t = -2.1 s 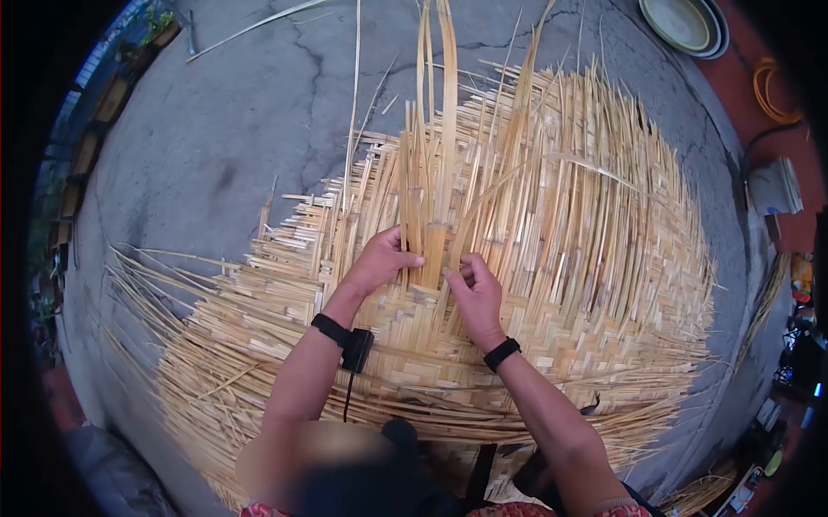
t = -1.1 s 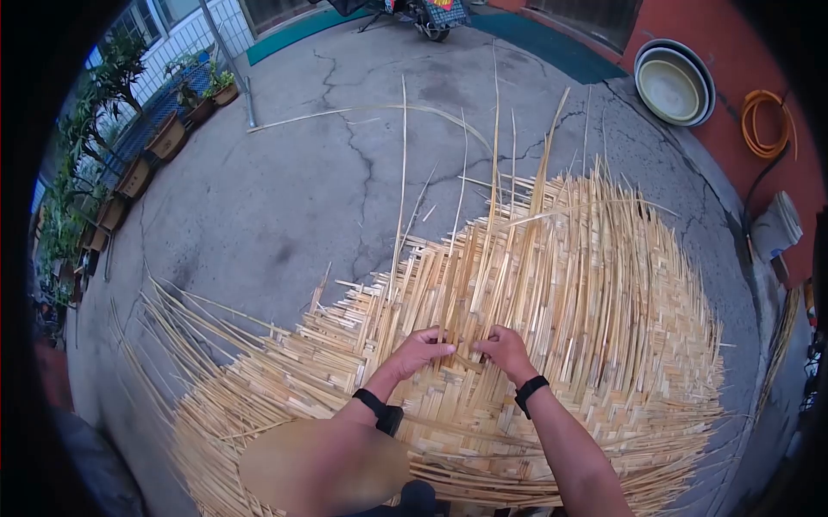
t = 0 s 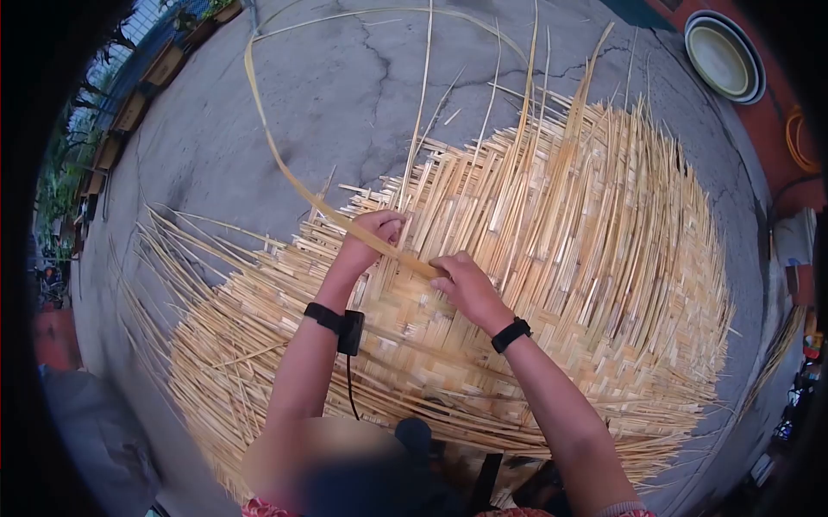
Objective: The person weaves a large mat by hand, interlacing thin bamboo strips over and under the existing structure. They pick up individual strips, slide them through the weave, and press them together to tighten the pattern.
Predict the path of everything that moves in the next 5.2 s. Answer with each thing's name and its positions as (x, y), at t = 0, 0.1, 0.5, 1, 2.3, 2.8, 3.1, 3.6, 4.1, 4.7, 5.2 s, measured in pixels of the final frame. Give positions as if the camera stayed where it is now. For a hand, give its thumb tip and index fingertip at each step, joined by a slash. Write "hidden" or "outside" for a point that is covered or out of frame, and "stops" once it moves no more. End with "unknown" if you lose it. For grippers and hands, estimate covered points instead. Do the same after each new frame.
long thin bamboo strip: (330, 213) (323, 222) (506, 143) (480, 171) (356, 207) (330, 186) (309, 242) (389, 194) (311, 230) stops
left hand: (396, 226)/(407, 221) (393, 236)/(403, 231) (418, 260)/(419, 231) (419, 265)/(426, 244) (390, 227)/(389, 212) (331, 227)/(328, 214) (366, 227)/(366, 228) (372, 248)/(377, 236) (347, 245)/(350, 241) (276, 426)/(268, 420) (271, 451)/(267, 450)
right hand: (438, 280)/(438, 267) (435, 284)/(435, 273) (460, 275)/(459, 274) (434, 275)/(441, 274) (446, 255)/(453, 250) (388, 261)/(392, 245) (383, 271)/(385, 265) (386, 256)/(392, 248) (386, 274)/(381, 243) (479, 354)/(463, 346) (501, 353)/(490, 350)

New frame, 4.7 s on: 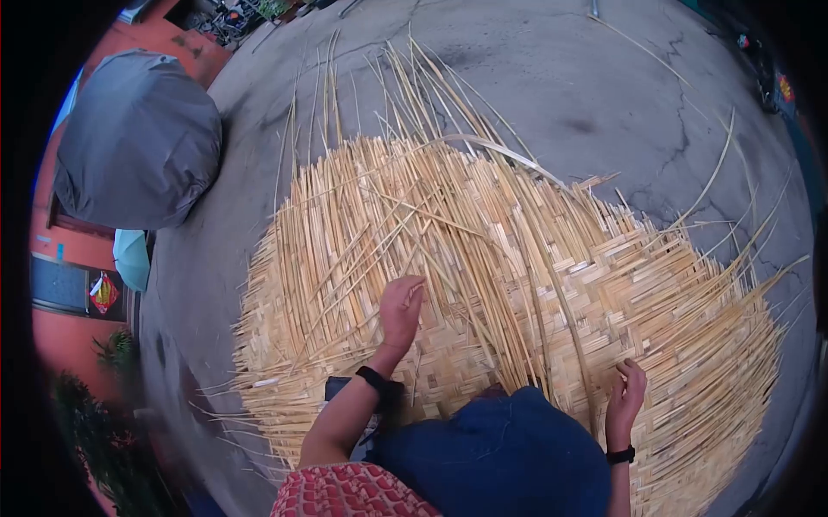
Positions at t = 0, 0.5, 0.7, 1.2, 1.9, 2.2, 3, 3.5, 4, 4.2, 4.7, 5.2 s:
short narrow bamboo strip: (356, 265) (342, 259) (362, 264) (632, 338) (632, 351) (671, 348) (666, 323) (679, 277) (689, 274) (689, 279) (689, 279) hidden
bundle of loose bamboo strips: (485, 317) (485, 317) (485, 317) (485, 317) (485, 317) (485, 317) (485, 317) (485, 317) (485, 317) (485, 317) (485, 317) (576, 459)
left hand: (420, 289)/(421, 279) (358, 299)/(355, 295) (376, 290)/(377, 284) (620, 335)/(622, 328) (630, 321)/(631, 316) (629, 311)/(632, 309) (620, 297)/(626, 297) (621, 299)/(626, 298) (620, 299)/(626, 298) (626, 309)/(628, 307) (641, 328)/(639, 320) (648, 347)/(638, 348)
right hand: (619, 380)/(619, 365) (630, 391)/(628, 383) (617, 376)/(612, 367) (618, 356)/(611, 354) (617, 366)/(616, 371) (641, 341)/(639, 346) (632, 323)/(637, 333) (627, 325)/(634, 327) (627, 326)/(638, 326) (634, 330)/(648, 329) (563, 420)/(569, 412) (590, 468)/(598, 462)

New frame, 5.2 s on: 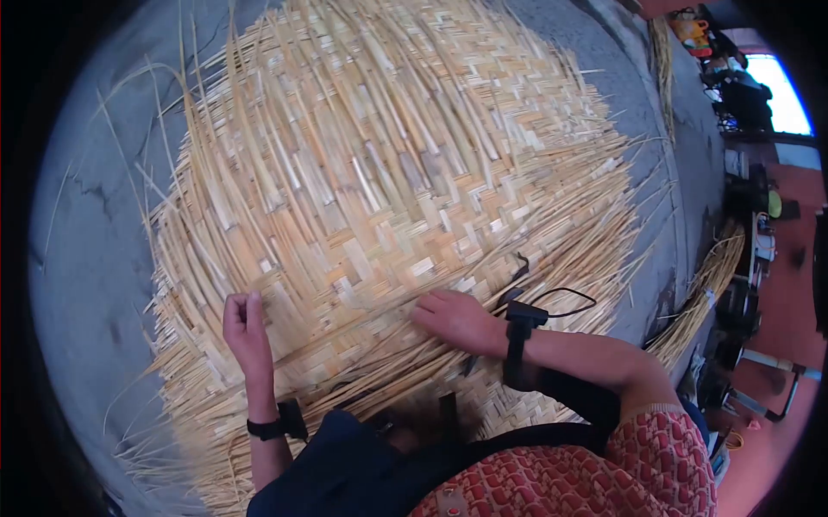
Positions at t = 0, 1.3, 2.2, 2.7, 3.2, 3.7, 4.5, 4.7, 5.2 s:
bundle of loose bamboo strips: (408, 368) (493, 340) (506, 327) (482, 327) (492, 313) (567, 281) (600, 272) (603, 263) (672, 233)
left hand: (253, 295)/(257, 310) (409, 387)/(408, 379) unknown
right hand: (430, 328)/(420, 318) (563, 327)/(556, 318) (543, 309)/(538, 299) (541, 300)/(533, 289) (542, 296)/(533, 284) (571, 299)/(559, 259) (572, 244)/(562, 229) (556, 255)/(548, 230) (541, 315)/(534, 308)

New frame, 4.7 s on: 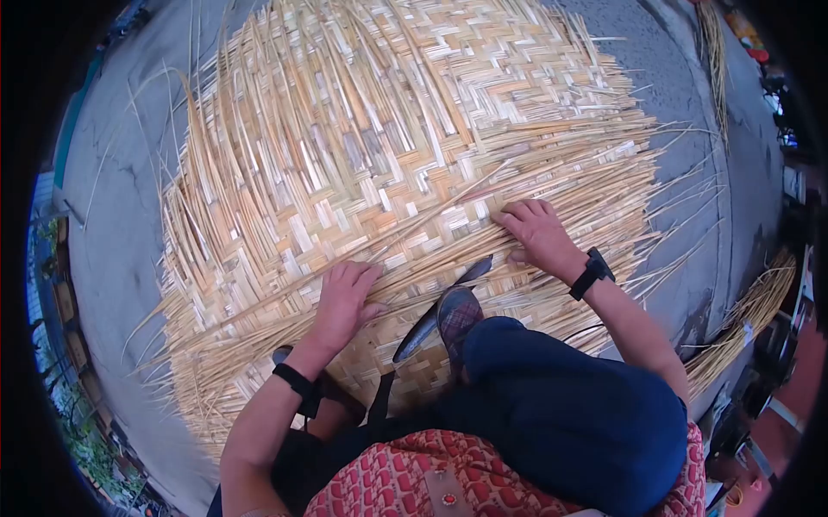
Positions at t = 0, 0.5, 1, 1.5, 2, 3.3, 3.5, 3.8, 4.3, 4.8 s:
bundle of loose bamboo strips: (437, 261) (344, 271) stops
wide split bamboo strip: hidden hidden (438, 237) (397, 158) (800, 365) (453, 162) (420, 171) (360, 171) (301, 186) (310, 112)
left hand: (380, 300)/(380, 274) (426, 266)/(421, 259) (419, 261)/(418, 257) (422, 92)/(454, 190) (129, 186)/(142, 162) (261, 160)/(262, 155) (269, 163)/(270, 158) (296, 167)/(293, 163) (333, 187)/(329, 177) (275, 138)/(271, 139)
right hand: (515, 248)/(500, 217) (467, 317)/(459, 307) (458, 319)/(456, 313) (418, 285)/(411, 273) unknown

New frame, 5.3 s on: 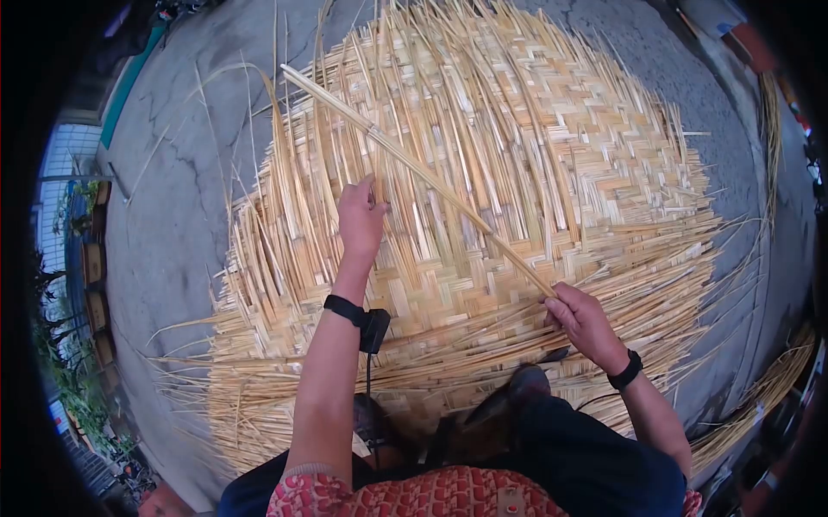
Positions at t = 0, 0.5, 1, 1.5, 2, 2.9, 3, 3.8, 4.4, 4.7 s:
wide split bamboo strip: (453, 200) (444, 184) (526, 122) (450, 226) (367, 251) (327, 342) (324, 327) (371, 260) (260, 297) (257, 300)
left hand: (384, 199)/(379, 182) (403, 222)/(404, 214) (401, 163)/(428, 167) (346, 222)/(340, 194) (216, 357)/(223, 329) (319, 216)/(313, 224) (327, 209)/(330, 221) (311, 216)/(304, 195) (276, 284)/(285, 279) (215, 303)/(233, 286)
right hand: (548, 303)/(550, 308) (547, 295)/(549, 300) (530, 247)/(523, 232) (467, 229)/(469, 221) (477, 241)/(476, 235) (381, 286)/(376, 277) (378, 283)/(377, 275) (371, 267)/(372, 262) (388, 273)/(370, 259) (369, 294)/(345, 276)

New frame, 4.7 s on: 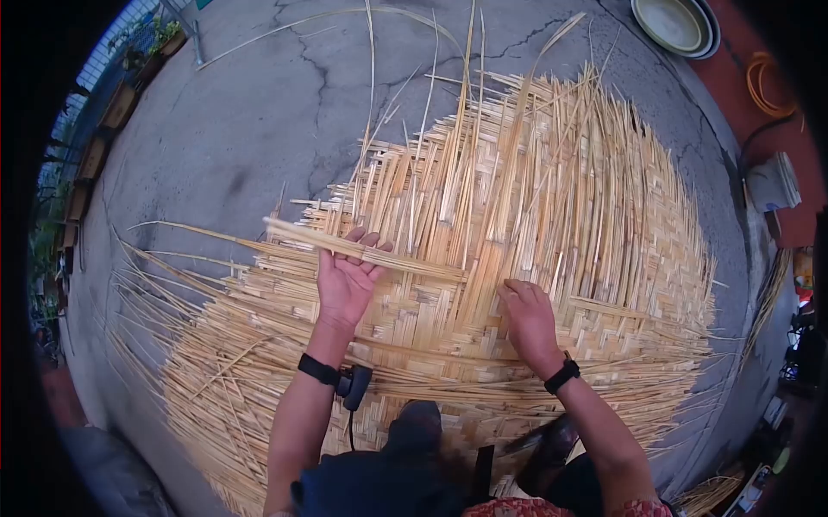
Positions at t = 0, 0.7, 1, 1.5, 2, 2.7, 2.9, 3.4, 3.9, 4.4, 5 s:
wide split bamboo strip: (388, 261) (387, 266) (393, 269) (453, 264) (399, 227) (394, 225) (394, 225) (395, 225) (395, 225) (391, 226) (373, 248)
left hand: (327, 235)/(357, 228) (415, 235)/(424, 232) (435, 250)/(431, 235) (438, 263)/(444, 246) (442, 262)/(446, 249) (429, 242)/(438, 242) (430, 240)/(439, 241) (430, 241)/(439, 241) (431, 243)/(440, 239) (429, 244)/(438, 239) (411, 250)/(412, 243)
right hand: (518, 311)/(505, 285) (440, 225)/(428, 211) (452, 284)/(450, 264) (459, 265)/(468, 265) (474, 240)/(480, 234) (467, 246)/(470, 241) (464, 246)/(468, 242) (466, 242)/(468, 240) (464, 242)/(467, 244) (467, 243)/(478, 238) (460, 249)/(463, 245)

